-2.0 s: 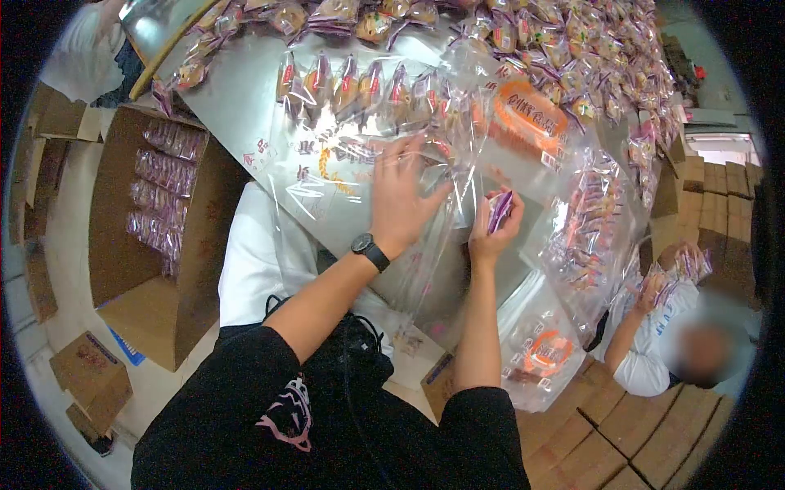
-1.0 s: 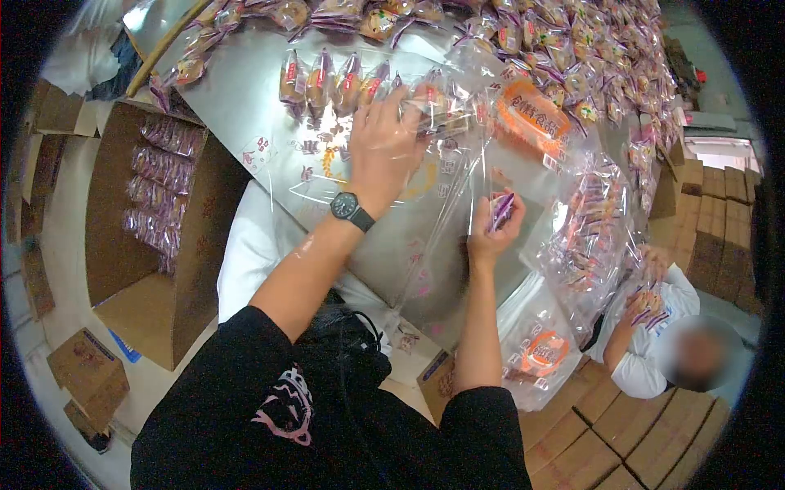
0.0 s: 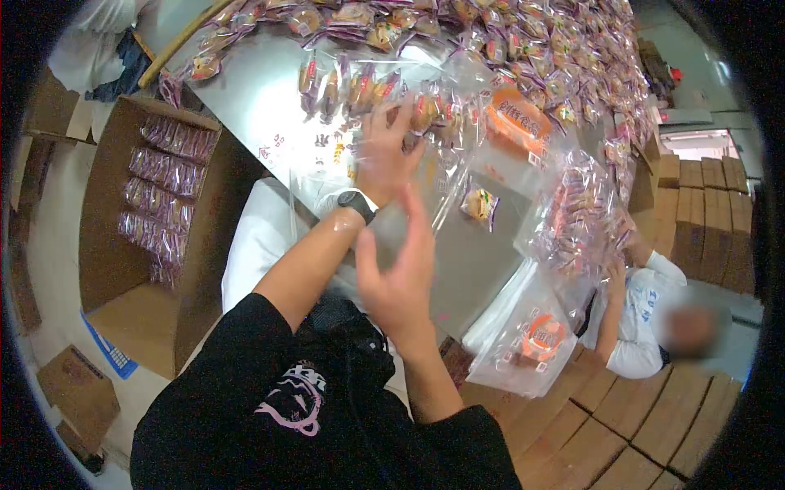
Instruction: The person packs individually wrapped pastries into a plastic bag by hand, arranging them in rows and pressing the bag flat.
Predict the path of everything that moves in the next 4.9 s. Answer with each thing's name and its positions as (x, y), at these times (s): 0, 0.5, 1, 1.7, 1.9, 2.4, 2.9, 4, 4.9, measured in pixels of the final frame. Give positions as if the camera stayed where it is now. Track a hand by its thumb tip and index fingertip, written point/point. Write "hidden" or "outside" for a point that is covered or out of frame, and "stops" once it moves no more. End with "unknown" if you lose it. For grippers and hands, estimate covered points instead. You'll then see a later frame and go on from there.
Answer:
large clear printed plastic bag: (380, 184) (376, 191) (378, 172) (380, 167) (383, 166) (384, 163) (382, 164) (379, 163) (374, 163)
row of wrapped pastries: (386, 98) (387, 99) (382, 91) (380, 86) (382, 84) (384, 81) (387, 80) (398, 80) (394, 82)
left hand: (418, 141)/(415, 93) (409, 146)/(417, 100) (403, 141)/(399, 106) (397, 124)/(395, 106) (395, 116)/(395, 93) (391, 105)/(395, 80) (386, 98)/(393, 74) (382, 109)/(398, 77) (381, 104)/(393, 66)
right hand: (369, 238)/(408, 187) (388, 204)/(435, 189) (402, 116)/(439, 94) (406, 108)/(431, 79) (411, 110)/(436, 81) (407, 103)/(428, 76) (404, 106)/(416, 81) (426, 118)/(433, 81) (411, 108)/(423, 83)

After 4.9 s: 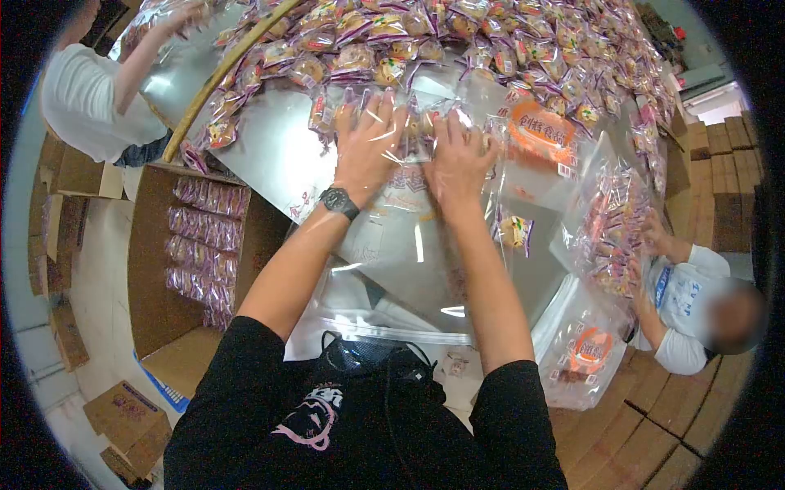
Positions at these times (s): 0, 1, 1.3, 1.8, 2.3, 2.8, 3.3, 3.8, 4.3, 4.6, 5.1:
large clear printed plastic bag: (402, 208) (408, 208) (406, 204) (410, 203) (407, 204) (410, 201) (417, 192) (407, 192) (414, 201) stops
left hand: (399, 146)/(402, 107) (412, 152)/(439, 115) (423, 145)/(440, 118) (443, 152)/(463, 119) (444, 156)/(457, 131) (482, 180)/(491, 143) (491, 167)/(500, 139) (483, 162)/(501, 139) (409, 167)/(409, 132) (401, 157)/(396, 116) (409, 141)/(400, 120)
right hand: (430, 146)/(436, 118) (451, 165)/(458, 128) (462, 152)/(467, 125) (464, 163)/(472, 136) (481, 150)/(485, 135) (415, 305)/(423, 287) (481, 255)/(488, 242) (477, 264)/(485, 250) (504, 284)/(508, 278) (509, 289)/(513, 280) (508, 289)/(510, 283)

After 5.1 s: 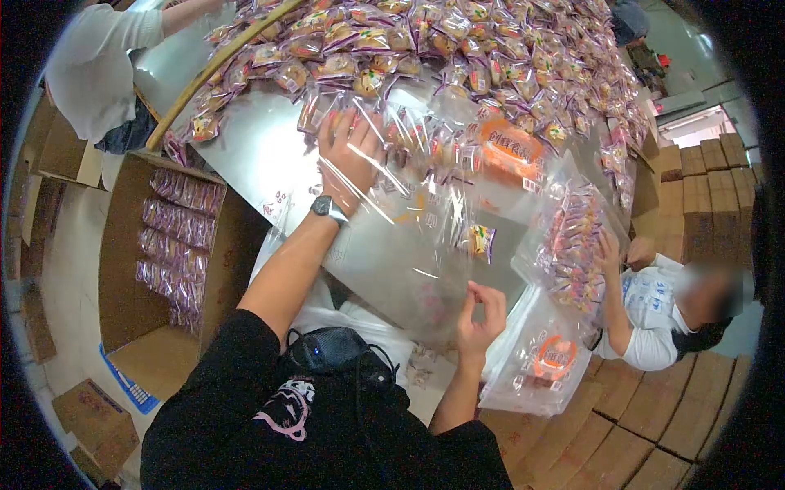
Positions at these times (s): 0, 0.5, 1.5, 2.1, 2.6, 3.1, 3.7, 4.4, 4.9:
pastry in purple-edged wrapper: (478, 240) (478, 240) (476, 239) (479, 236) (477, 235) (501, 252) (353, 296) (387, 265) (383, 216)
left hand: (382, 148)/(375, 128) (362, 169)/(359, 162) (358, 159)/(346, 146) (377, 184)/(384, 165) (376, 178)/(387, 140) (375, 178)/(387, 140) (373, 179)/(391, 150) (379, 178)/(389, 145) (382, 159)/(385, 138)
right hand: (470, 291)/(472, 285) (481, 268)/(497, 252) (467, 248)/(490, 238) (467, 249)/(490, 239) (465, 247)/(493, 235) (494, 262)/(513, 255) (348, 303)/(358, 266) (369, 263)/(396, 255) (368, 220)/(397, 209)

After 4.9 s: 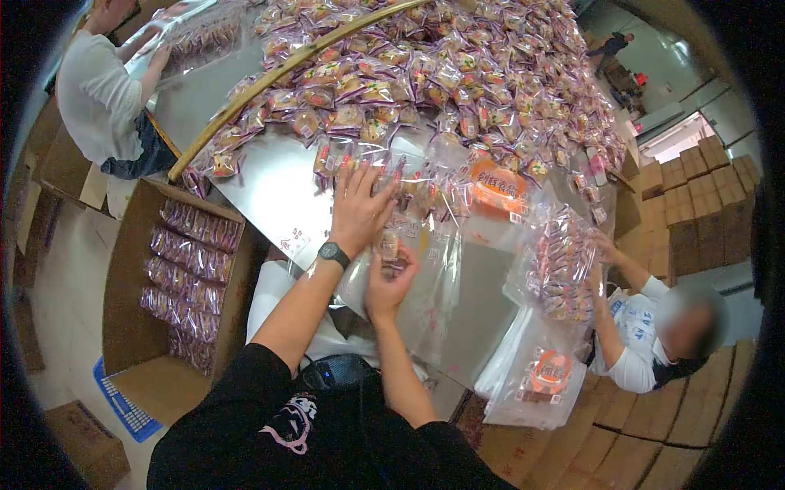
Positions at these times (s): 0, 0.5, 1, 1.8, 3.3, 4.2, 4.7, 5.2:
pastry in purple-edged wrapper: (391, 251) (394, 251) (411, 215) (404, 203) hidden hidden hidden hidden
left hand: (390, 201)/(392, 182) (397, 203)/(398, 180) (387, 205)/(396, 175) (386, 201)/(389, 175) (383, 185)/(391, 162) (390, 189)/(392, 164) (396, 187)/(411, 172) (411, 181)/(425, 157)
right hand: (377, 254)/(403, 245) (372, 251)/(398, 240) (391, 211)/(418, 197) (385, 206)/(414, 189) (402, 182)/(408, 159) (422, 202)/(429, 171) (422, 199)/(429, 178) (422, 198)/(430, 171)

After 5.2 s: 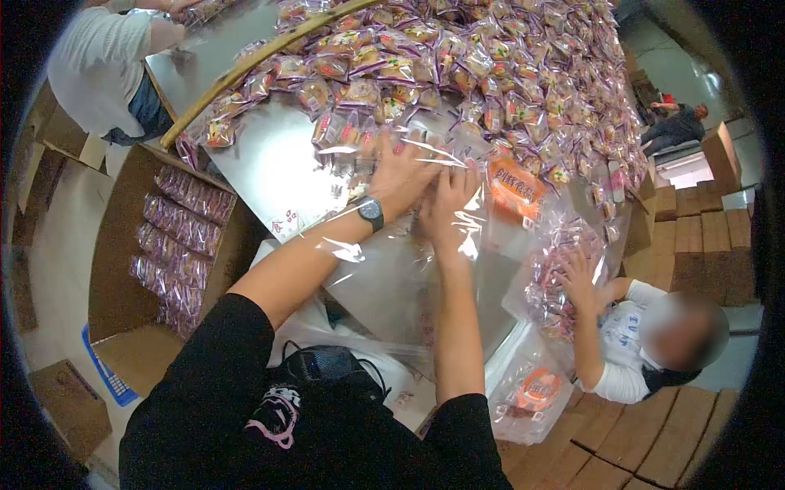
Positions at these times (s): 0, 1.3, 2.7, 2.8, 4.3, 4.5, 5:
left hand: (423, 172)/(442, 148) (421, 181)/(435, 153) (377, 187)/(372, 148) (374, 189)/(371, 148) (374, 189)/(361, 146) (357, 180)/(353, 154) (373, 189)/(369, 159)
right hand: (433, 193)/(446, 164) (428, 194)/(450, 169) (392, 200)/(394, 172) (394, 200)/(395, 175) (392, 202)/(395, 174) (396, 202)/(400, 177) (399, 198)/(406, 172)

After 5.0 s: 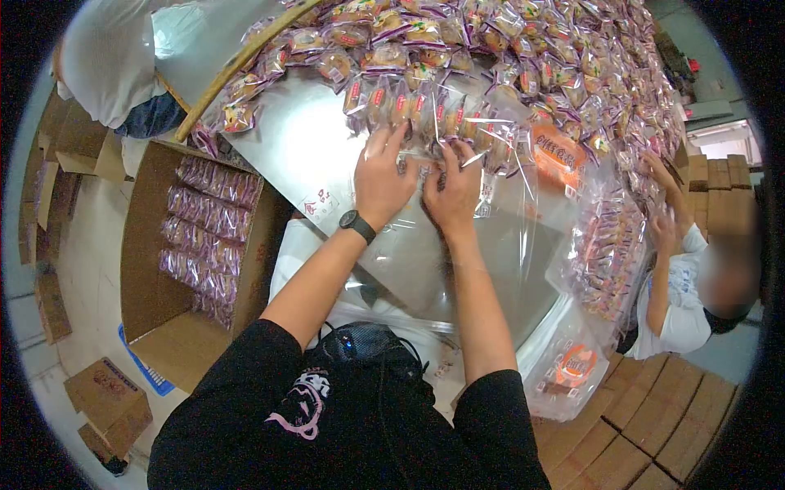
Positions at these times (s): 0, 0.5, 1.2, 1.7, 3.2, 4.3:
left hand: (410, 161)/(402, 129) (417, 166)/(415, 123) (420, 154)/(421, 115) (415, 139)/(414, 106) (438, 145)/(451, 124) (437, 151)/(448, 131)
right hand: (438, 169)/(443, 142) (433, 170)/(441, 131) (433, 166)/(441, 130) (439, 169)/(444, 133) (459, 172)/(487, 138) (484, 145)/(492, 126)

